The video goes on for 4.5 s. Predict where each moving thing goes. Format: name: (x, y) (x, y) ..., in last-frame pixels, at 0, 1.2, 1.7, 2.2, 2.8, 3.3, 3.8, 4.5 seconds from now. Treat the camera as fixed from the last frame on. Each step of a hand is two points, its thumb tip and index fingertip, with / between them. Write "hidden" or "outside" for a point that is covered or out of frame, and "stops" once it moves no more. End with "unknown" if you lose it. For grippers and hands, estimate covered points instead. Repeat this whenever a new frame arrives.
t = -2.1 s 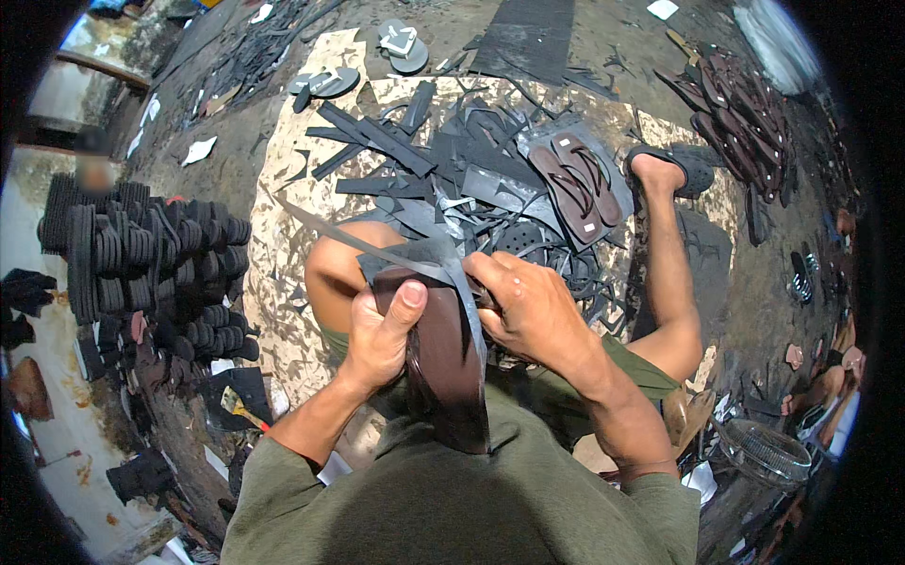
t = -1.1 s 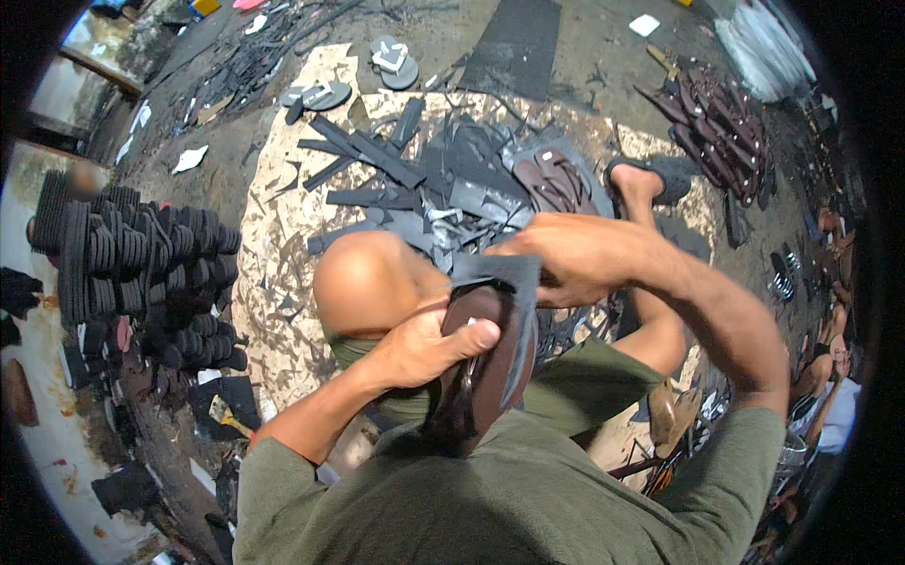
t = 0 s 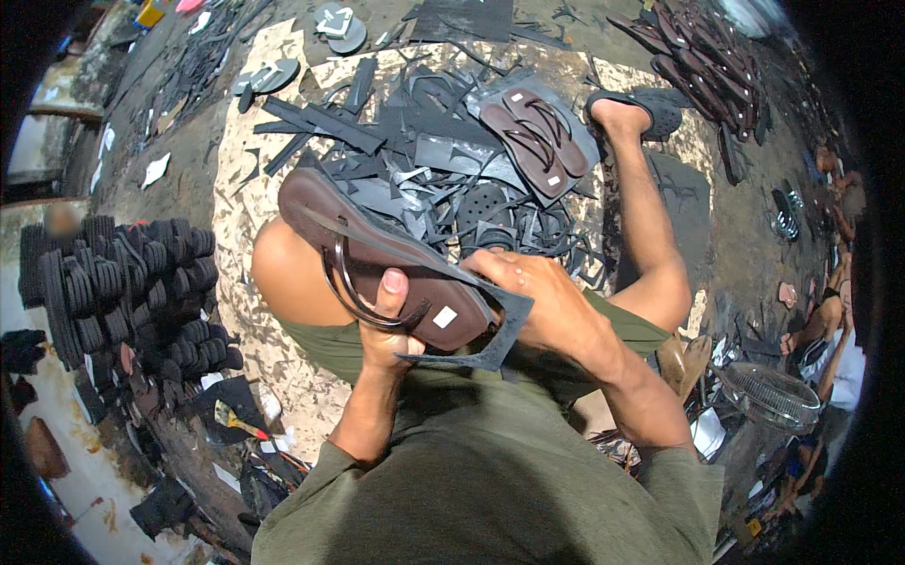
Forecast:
long knife with wooden handle: hidden (439, 168) (432, 257) (384, 286) hidden hidden (695, 110) hidden
brown flip-flop: (385, 266) (423, 305) (404, 343) (415, 357) (354, 212) (371, 231) (682, 26) hidden
brown flip-flop: (523, 148) (523, 148) (523, 148) (523, 148) (523, 148) (523, 148) (523, 148) (487, 153)
brown flip-flop: (547, 131) (547, 131) (547, 131) (547, 131) (547, 131) (547, 131) (547, 131) (526, 140)
left hand: (397, 275)/(405, 247) (406, 257)/(426, 241) (394, 265)/(417, 274) (438, 314)/(447, 298) (332, 290)/(377, 190) (404, 234)/(421, 217) (487, 135)/(498, 144) (483, 152)/(481, 155)
right hand: (476, 302)/(473, 272) (434, 259)/(442, 232) (490, 283)/(469, 253) (466, 289)/(447, 264) (490, 249)/(484, 183) (479, 260)/(466, 231) (668, 90)/(646, 98) (530, 175)/(537, 159)

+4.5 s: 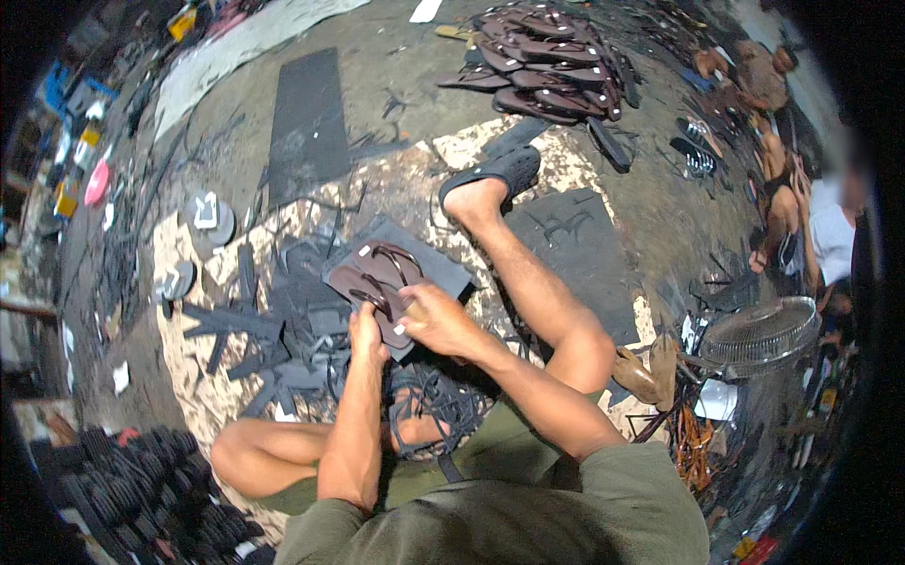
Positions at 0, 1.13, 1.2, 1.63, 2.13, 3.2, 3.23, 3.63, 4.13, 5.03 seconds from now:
long knife with wooden handle: hidden hidden hidden hidden (326, 297) (319, 450) (318, 453) (302, 483) (389, 272) (364, 449)
brown flip-flop: (368, 302) (397, 337) (395, 336) (381, 336) (318, 414) (322, 524) (321, 524) (331, 528) (287, 450) (257, 431)
brown flip-flop: (397, 271) (423, 298) (423, 298) (412, 292) (411, 276) stops
left hand: (368, 297)/(371, 294) (393, 315)/(405, 324) (390, 315)/(404, 324) (372, 321)/(389, 327) (321, 419)/(324, 397) (300, 482)/(330, 469) (303, 485)/(331, 469) (331, 496)/(348, 486) (221, 550)/(242, 453) (309, 456)/(332, 432)
right hand: (404, 316)/(408, 294) (434, 338)/(424, 325) (428, 333)/(419, 319) (376, 302)/(384, 292) (317, 314)/(327, 326) (384, 442)/(354, 431) (381, 445)/(352, 433) (356, 462)/(352, 445) (407, 403)/(396, 375) (347, 470)/(345, 439)

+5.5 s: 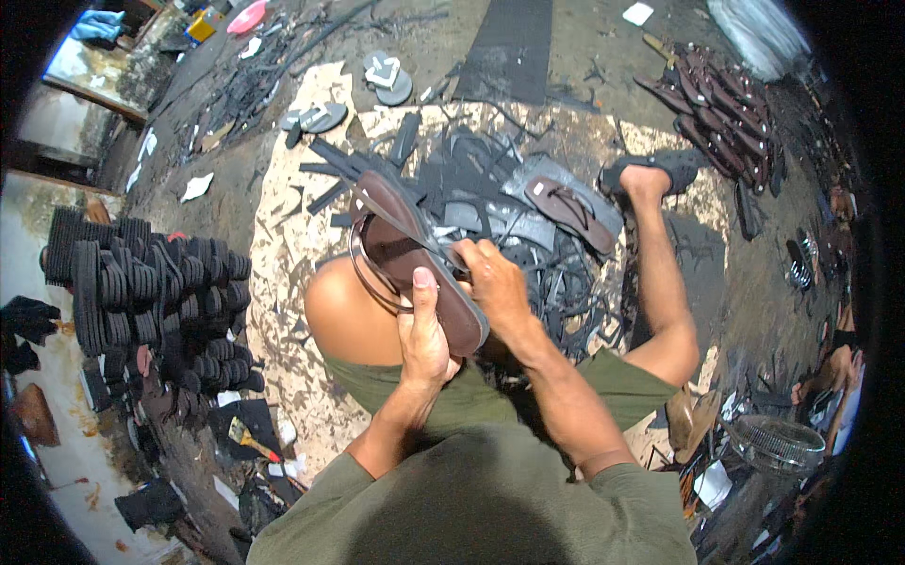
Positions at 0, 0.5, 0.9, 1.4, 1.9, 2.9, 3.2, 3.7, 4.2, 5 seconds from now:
long knife with wooden handle: (450, 257) (503, 182) (474, 339) (413, 281) (493, 337) (527, 337) (535, 337) (561, 292) (586, 244) (542, 286)
brown flip-flop: (417, 266) (463, 280) (431, 364) (440, 380) (450, 386) (431, 275) (432, 288) (422, 299) (520, 245) hidden
brown flip-flop: (571, 213) (571, 213) (571, 213) (571, 213) (571, 213) (571, 213) (571, 213) (571, 213) (571, 213) (475, 226)
left hand: (412, 274)/(440, 267) (442, 299)/(449, 264) (389, 273)/(417, 276) (421, 314)/(427, 295) (472, 368)/(473, 337) (389, 328)/(423, 264) (429, 281)/(453, 266) (433, 309)/(451, 295) (467, 286)/(477, 264) (513, 260)/(490, 229)
right hand: (458, 282)/(458, 254) (476, 242)/(483, 236) (490, 372)/(494, 349) (466, 321)/(462, 291) (549, 360)/(536, 332) (534, 321)/(542, 264) (553, 365)/(546, 328) (493, 323)/(483, 295) (569, 233)/(556, 248) (542, 244)/(546, 216)

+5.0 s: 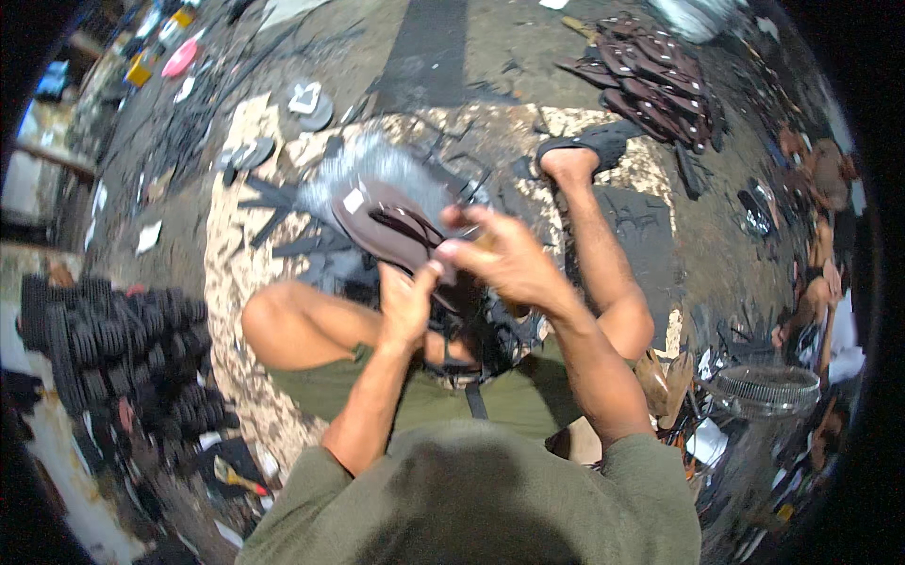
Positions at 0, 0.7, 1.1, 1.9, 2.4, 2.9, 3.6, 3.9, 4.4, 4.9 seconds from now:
long knife with wooden handle: (470, 285) (441, 321) (430, 288) (400, 198) (429, 369) (325, 329) (334, 372) (351, 358) hidden hidden
brown flip-flop: (399, 237) (340, 274) (345, 286) (379, 303) (381, 391) (385, 399) (418, 414) (434, 404) (350, 276) (362, 313)
left hand: (437, 265)/(413, 238) (320, 270)/(326, 259) (339, 285)/(325, 264) (334, 304)/(339, 280) (304, 324)/(323, 305) (331, 348)/(347, 329) (382, 393)/(397, 372) (401, 392)/(424, 361) (350, 288)/(373, 258) (371, 330)/(380, 308)
right hand: (456, 244)/(460, 216) (474, 356)/(468, 332) (419, 328)/(417, 303) (372, 278)/(380, 260) (452, 392)/(442, 369) (393, 345)/(370, 316) (431, 360)/(402, 344) (448, 337)/(402, 320) (467, 334)/(470, 300) (442, 350)/(436, 318)

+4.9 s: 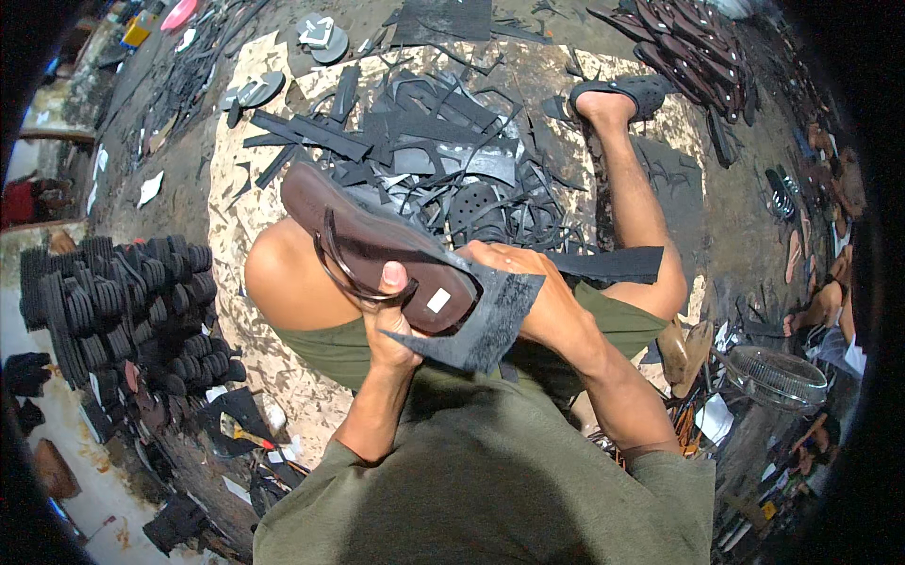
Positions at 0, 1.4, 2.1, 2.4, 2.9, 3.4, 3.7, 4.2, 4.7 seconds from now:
long knife with wooden handle: hidden (436, 139) (370, 303) (486, 250) (403, 268) (354, 307) (347, 328) hidden hidden
brown flip-flop: (379, 251) (378, 259) (328, 249) (395, 315) (395, 349) (397, 361) (411, 364) (332, 192) (368, 230)
left hand: (391, 269)/(401, 245) (392, 306)/(413, 263) (361, 259)/(334, 222) (343, 241)/(368, 245) (373, 286)/(390, 275) (413, 340)/(413, 325) (446, 365)/(443, 337) (304, 267)/(358, 204) (393, 243)/(413, 232)
right hand: (471, 294)/(465, 257) (406, 205)/(408, 175) (430, 305)/(400, 249) (447, 285)/(445, 241) (453, 293)/(432, 259) (452, 301)/(427, 273) (447, 298)/(442, 281) (490, 245)/(473, 181) (457, 269)/(444, 236)

